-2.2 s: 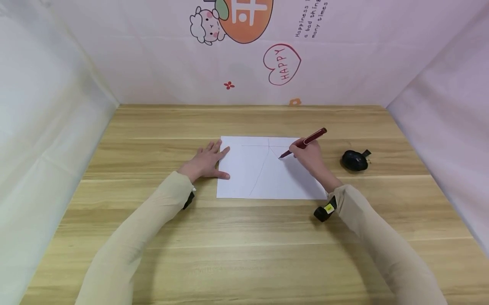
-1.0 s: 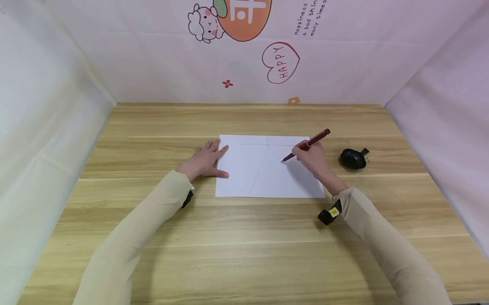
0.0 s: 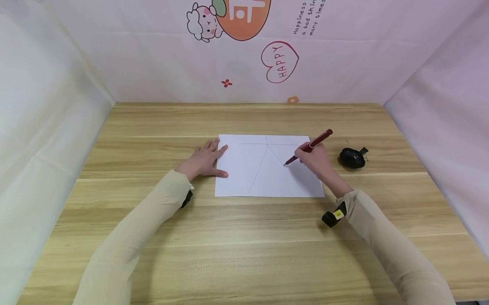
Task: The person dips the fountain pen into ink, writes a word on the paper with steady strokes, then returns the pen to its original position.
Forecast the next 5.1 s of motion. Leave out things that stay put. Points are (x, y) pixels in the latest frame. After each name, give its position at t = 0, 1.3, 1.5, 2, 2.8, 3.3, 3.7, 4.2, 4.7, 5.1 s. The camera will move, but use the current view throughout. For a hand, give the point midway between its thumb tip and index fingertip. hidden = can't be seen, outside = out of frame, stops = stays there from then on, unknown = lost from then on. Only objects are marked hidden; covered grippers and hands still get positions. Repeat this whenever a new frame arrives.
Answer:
dark red fountain pen: (309, 147) (313, 150) (314, 151) (316, 153) (319, 155) (321, 157) (323, 158) (326, 159) stops
right hand: (302, 152) (306, 156) (307, 157) (310, 159) (312, 161) (315, 163) (317, 164) (321, 166) stops

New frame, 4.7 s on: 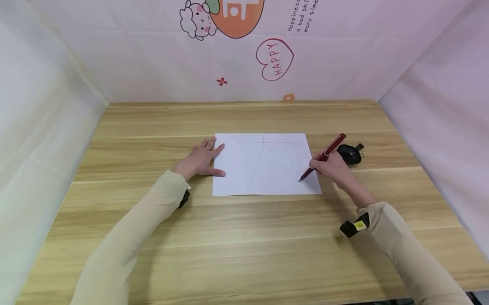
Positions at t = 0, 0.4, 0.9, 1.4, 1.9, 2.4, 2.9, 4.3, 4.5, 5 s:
dark red fountain pen: (323, 157) (323, 157) (326, 159) (329, 161) (331, 162) (332, 163) (337, 162) (331, 166) (332, 162) (352, 164)
right hand: (317, 165) (318, 165) (320, 167) (323, 168) (326, 170) (326, 172) (329, 169) (334, 153) (334, 153) (353, 154)

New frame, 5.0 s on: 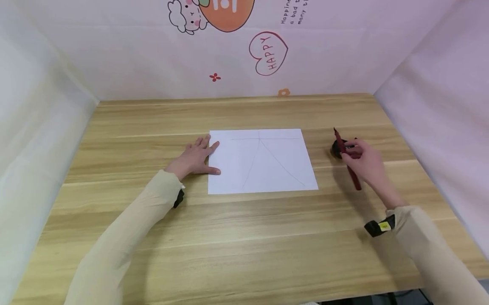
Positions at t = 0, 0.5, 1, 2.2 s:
dark red fountain pen: (348, 159) (370, 157) stops
right hand: (349, 150) (370, 149) (369, 148) (369, 139)

